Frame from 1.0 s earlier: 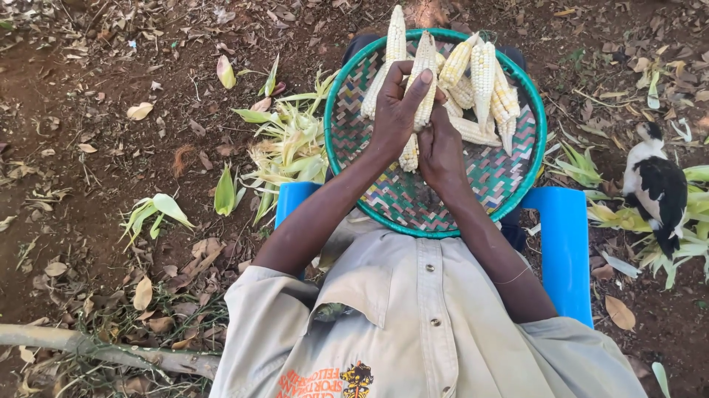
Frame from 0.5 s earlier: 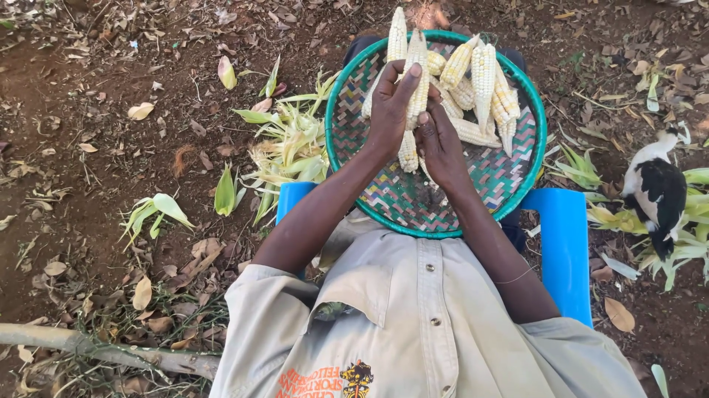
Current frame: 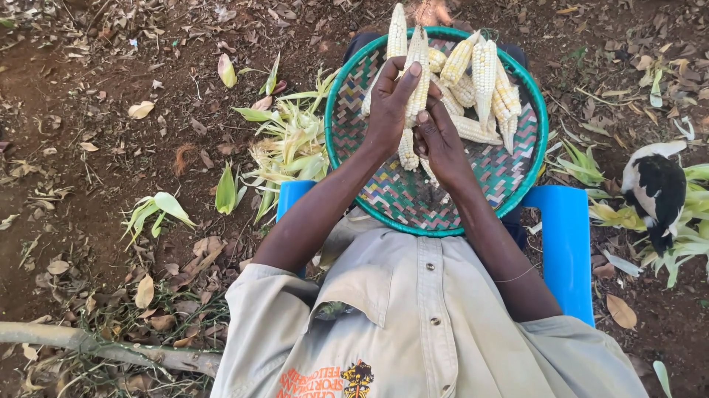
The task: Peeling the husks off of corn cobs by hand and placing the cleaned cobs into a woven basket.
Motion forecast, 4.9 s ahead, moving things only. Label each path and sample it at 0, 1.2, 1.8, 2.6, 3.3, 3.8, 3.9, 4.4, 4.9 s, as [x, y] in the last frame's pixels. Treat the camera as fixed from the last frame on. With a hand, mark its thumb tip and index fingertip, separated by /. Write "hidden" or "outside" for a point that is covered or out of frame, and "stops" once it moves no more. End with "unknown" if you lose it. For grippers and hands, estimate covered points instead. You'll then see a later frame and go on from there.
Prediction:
left hand: [416, 72]/[420, 71] [430, 82]/[424, 71] [425, 80]/[421, 72] [436, 88]/[429, 77] [410, 72]/[415, 75] [431, 89]/[427, 79] stops

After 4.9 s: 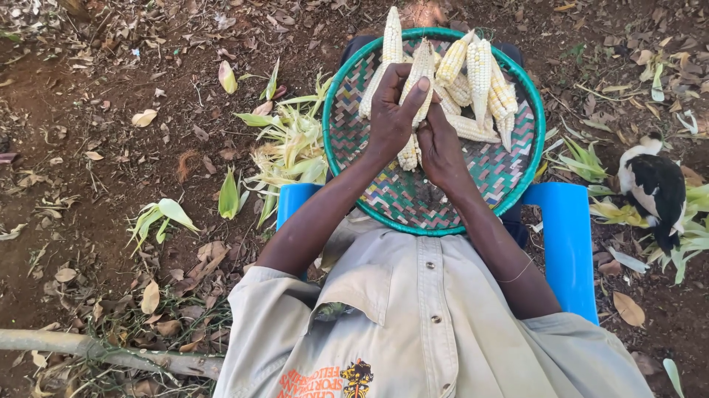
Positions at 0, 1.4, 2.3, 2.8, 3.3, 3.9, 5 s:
pale husked corn cob: [419, 82] [407, 78] [404, 77] [417, 79] [419, 79] [414, 75] [409, 77]
left hand: [425, 85]/[423, 78] [405, 71]/[410, 73] [411, 72]/[403, 66] [417, 74]/[415, 79] [421, 77]/[413, 81] [414, 74]/[410, 81] [405, 68]/[410, 78]
right hand: [422, 120]/[427, 84] [426, 117]/[417, 92] [423, 116]/[421, 95] [413, 119]/[424, 86] [420, 121]/[415, 119] [414, 117]/[404, 116] [418, 115]/[418, 86]

